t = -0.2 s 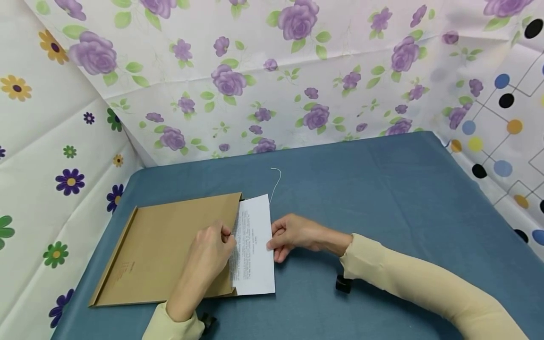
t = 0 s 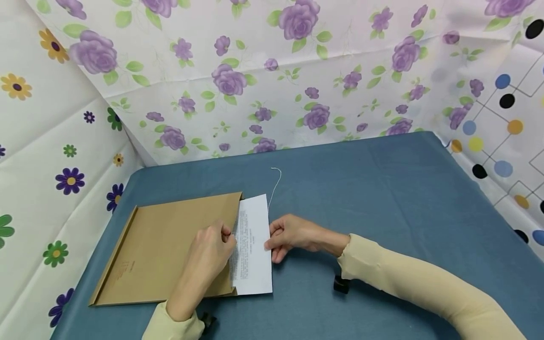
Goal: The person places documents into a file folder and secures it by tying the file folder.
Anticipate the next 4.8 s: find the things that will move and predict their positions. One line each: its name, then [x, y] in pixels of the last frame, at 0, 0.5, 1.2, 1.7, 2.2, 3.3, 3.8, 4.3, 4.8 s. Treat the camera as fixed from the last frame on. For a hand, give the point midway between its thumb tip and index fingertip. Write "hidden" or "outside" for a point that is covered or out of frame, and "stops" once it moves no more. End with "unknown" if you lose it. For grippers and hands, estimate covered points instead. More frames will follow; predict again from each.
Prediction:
white printed documents: [251, 245] [247, 245] [243, 246] [240, 245] [238, 245] [236, 247] [237, 247] [235, 246] [232, 242]
right hand: [263, 246] [257, 247] [249, 249] [245, 249] [242, 247] [237, 244] [238, 242] [259, 209] [254, 211]

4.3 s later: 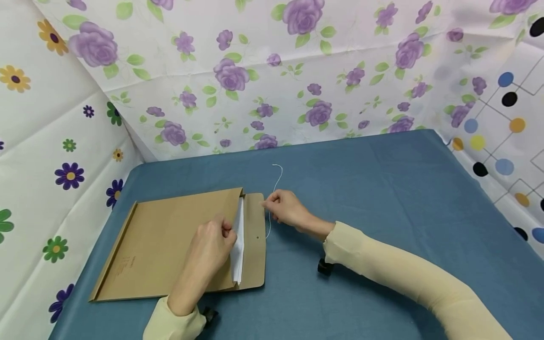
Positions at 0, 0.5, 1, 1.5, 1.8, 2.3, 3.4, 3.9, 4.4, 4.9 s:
brown string-tie file envelope: [176, 245] [174, 242] [173, 240] [178, 244] [189, 242] [218, 233] [250, 214] stops
left hand: [227, 230] [223, 227] [222, 225] [237, 234] [248, 233] [277, 225] [301, 211] [295, 194] [298, 183] [300, 193]
right hand: [261, 206] [256, 208] [251, 231] [254, 235] [261, 230] [283, 214] [304, 195] [304, 188] [305, 194] [304, 196]

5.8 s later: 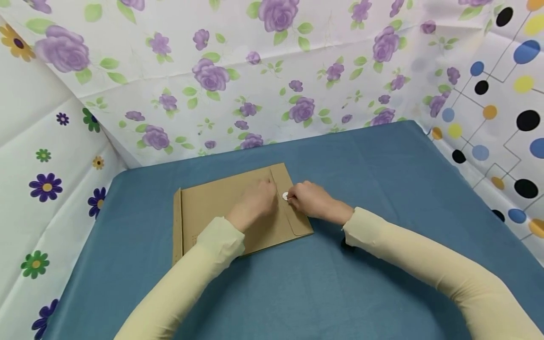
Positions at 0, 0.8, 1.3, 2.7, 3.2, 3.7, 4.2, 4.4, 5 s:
brown string-tie file envelope: [236, 216] [237, 215] [237, 213] [281, 213] [297, 217] [294, 220] stops
left hand: [270, 200] [282, 181] [275, 172] [254, 151] [250, 165] [245, 172] [244, 177] [244, 178] [271, 172]
right hand: [285, 201] [285, 218] [285, 217] [301, 171] [298, 172] [292, 175] [292, 178] [296, 182] [293, 186]

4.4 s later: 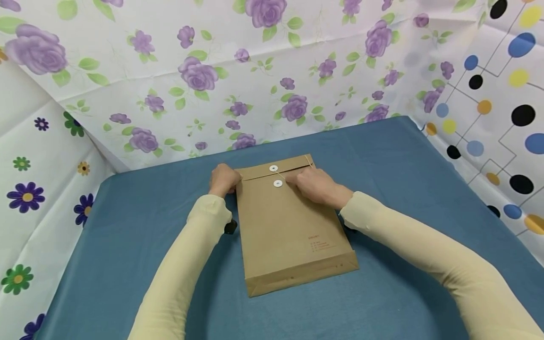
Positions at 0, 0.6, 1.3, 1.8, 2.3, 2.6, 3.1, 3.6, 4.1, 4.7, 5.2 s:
left hand: [236, 180] [264, 172] [269, 177] [260, 176] [260, 175] [261, 174] [260, 176] stops
right hand: [290, 182] [287, 186] [281, 200] [266, 195] [259, 182] [262, 176] [263, 172] [265, 170] [264, 169] [274, 165] [282, 172]

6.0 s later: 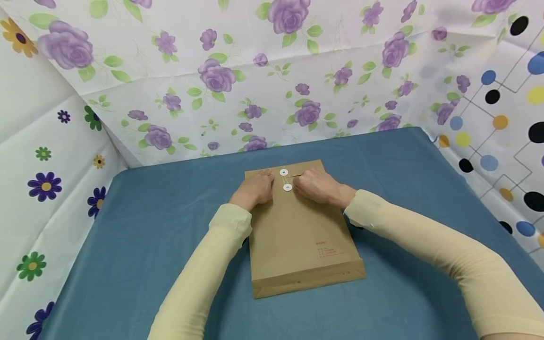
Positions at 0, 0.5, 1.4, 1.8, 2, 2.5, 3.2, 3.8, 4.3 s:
right hand: [296, 187] [294, 193] [291, 202] [280, 205] [275, 201] [271, 188] [276, 177] [287, 173] [294, 183]

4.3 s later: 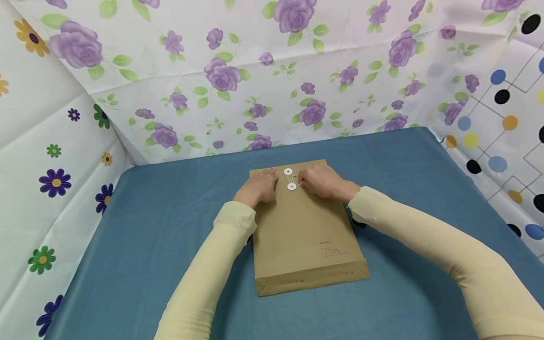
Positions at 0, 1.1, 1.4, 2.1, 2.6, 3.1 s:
left hand: [273, 181] [273, 181] [273, 181] [273, 179] [253, 181] unknown
right hand: [299, 182] [294, 198] [295, 202] [298, 214] [307, 197] unknown

